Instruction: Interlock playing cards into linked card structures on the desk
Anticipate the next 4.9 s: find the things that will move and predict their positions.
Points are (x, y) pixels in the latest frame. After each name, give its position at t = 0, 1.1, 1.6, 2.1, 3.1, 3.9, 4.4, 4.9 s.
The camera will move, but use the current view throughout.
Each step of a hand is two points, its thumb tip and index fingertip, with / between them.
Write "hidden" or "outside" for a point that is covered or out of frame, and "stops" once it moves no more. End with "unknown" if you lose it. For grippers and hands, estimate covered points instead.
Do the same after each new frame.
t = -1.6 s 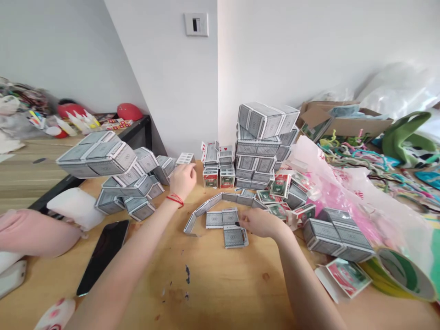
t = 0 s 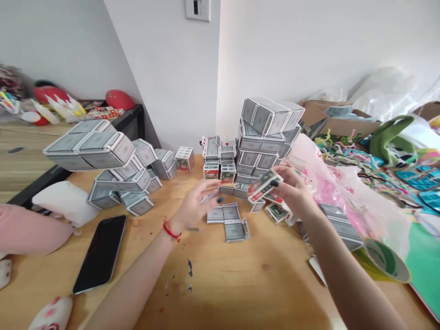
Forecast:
red and green playing card box: (264, 187) (201, 208) (194, 207) (200, 197) (222, 175) (219, 173) (222, 175) (229, 177)
long strip of interlocked grey cards: (223, 190) (208, 190) stops
left hand: (220, 200)/(222, 184) (207, 216)/(207, 214) (198, 213)/(195, 209) (201, 199)/(195, 188) (210, 177)/(218, 164) (214, 173)/(217, 161) (211, 173)/(215, 164) (216, 181)/(220, 174)
right hand: (272, 182)/(269, 174) (288, 221)/(265, 200) (285, 217)/(267, 195) (232, 204)/(229, 185) (225, 187)/(226, 172) (226, 180)/(221, 172) (225, 183)/(223, 172) (227, 185)/(226, 176)

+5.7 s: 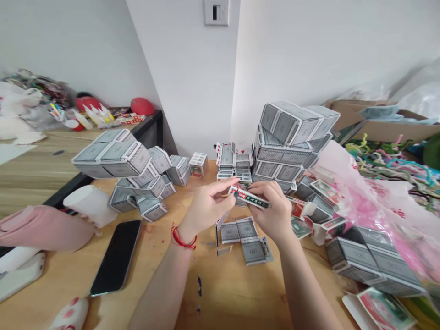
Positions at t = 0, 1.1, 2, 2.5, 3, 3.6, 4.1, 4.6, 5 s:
left hand: (235, 196)/(240, 180) (237, 191)/(246, 185) (234, 195)/(242, 182) (238, 193)/(249, 181) (234, 195)/(241, 189) (238, 191)/(247, 180) (235, 191)/(244, 181) (238, 196)/(245, 177) (241, 192)/(248, 178)
right hand: (251, 197)/(249, 197) (248, 198)/(249, 201) (249, 200)/(244, 203) (250, 197)/(251, 199) (246, 200)/(242, 203) (250, 197)/(253, 199) (249, 200)/(243, 204) (250, 199)/(251, 202) (251, 199)/(251, 203)

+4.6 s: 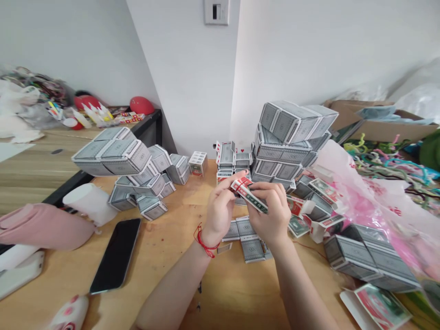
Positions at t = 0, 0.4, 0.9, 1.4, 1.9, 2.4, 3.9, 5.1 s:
left hand: (238, 193)/(245, 175) (241, 190)/(248, 176) (237, 192)/(246, 177) (239, 193)/(245, 175) (238, 191)/(242, 186) (238, 187)/(241, 188) (239, 188)/(240, 190) (239, 191)/(241, 194)

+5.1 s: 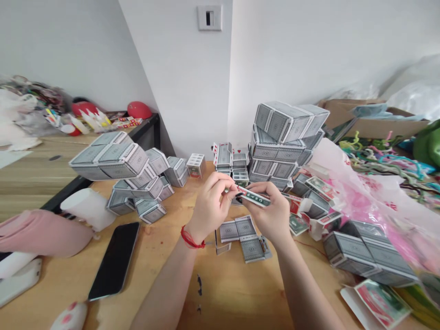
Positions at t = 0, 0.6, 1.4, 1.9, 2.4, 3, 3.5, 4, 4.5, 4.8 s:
red and green playing card box: (253, 196) (255, 198) (260, 192) (262, 190) (254, 193) (254, 191) (249, 187) (252, 189) (259, 183) (267, 180)
left hand: (235, 191)/(237, 193) (239, 192)/(244, 190) (247, 196)/(249, 199) (245, 196)/(247, 184) (236, 192)/(241, 191) (238, 198)/(243, 203) (224, 191)/(227, 191) (225, 191)/(226, 193) (221, 192)/(225, 193) (215, 189)/(218, 188)
right hand: (245, 197)/(249, 196) (246, 196)/(249, 197) (255, 192)/(260, 192) (257, 196)/(262, 190) (250, 200)/(251, 192) (257, 189)/(256, 181) (252, 201)/(253, 177) (261, 188)/(258, 181) (275, 179)/(256, 181) (284, 177)/(256, 184)

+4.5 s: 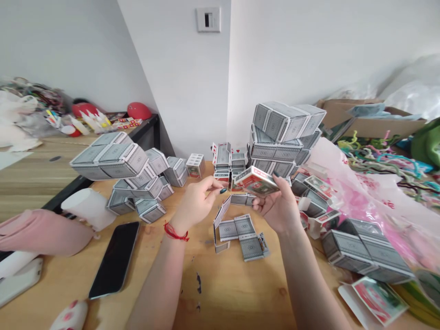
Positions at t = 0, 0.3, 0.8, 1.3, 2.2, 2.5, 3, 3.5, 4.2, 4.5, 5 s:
red and green playing card box: (256, 182) (264, 179) (251, 188) (242, 187) (237, 192) (238, 191) (239, 191) (234, 191) stops
left hand: (220, 191)/(224, 191) (213, 188)/(217, 187) (223, 187)/(223, 187) (227, 188)/(227, 190) (191, 180)/(192, 174) (190, 183)/(194, 171) (230, 194)/(233, 177) (225, 188)/(228, 174) (223, 185)/(228, 177) (223, 185)/(228, 180) (225, 188)/(230, 177)
right hand: (272, 177)/(254, 180) (281, 175)/(254, 183) (266, 179)/(245, 193) (251, 183)/(239, 196) (246, 187)/(245, 201) (249, 185)/(246, 200) (250, 183)/(240, 196) (237, 192)/(232, 200) (237, 191)/(227, 181) stops

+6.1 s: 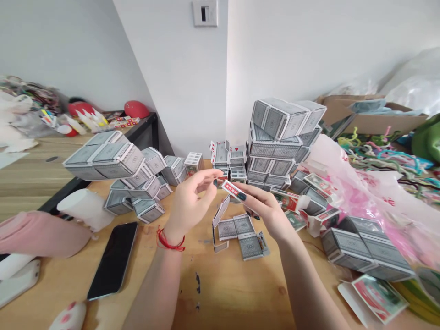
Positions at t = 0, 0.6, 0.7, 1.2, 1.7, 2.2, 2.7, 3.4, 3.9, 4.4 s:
red and green playing card box: (234, 195) (237, 197) (238, 198) (243, 201) (249, 207) (253, 202) (252, 194) (240, 198) (241, 203) (242, 208)
left hand: (214, 186)/(222, 176) (223, 189)/(224, 193) (224, 190)/(224, 196) (224, 191)/(225, 197) (227, 190)/(226, 200) (215, 180)/(215, 187) (179, 182)/(182, 182) (215, 191)/(217, 191) (222, 198)/(224, 191) (222, 207)/(227, 195)

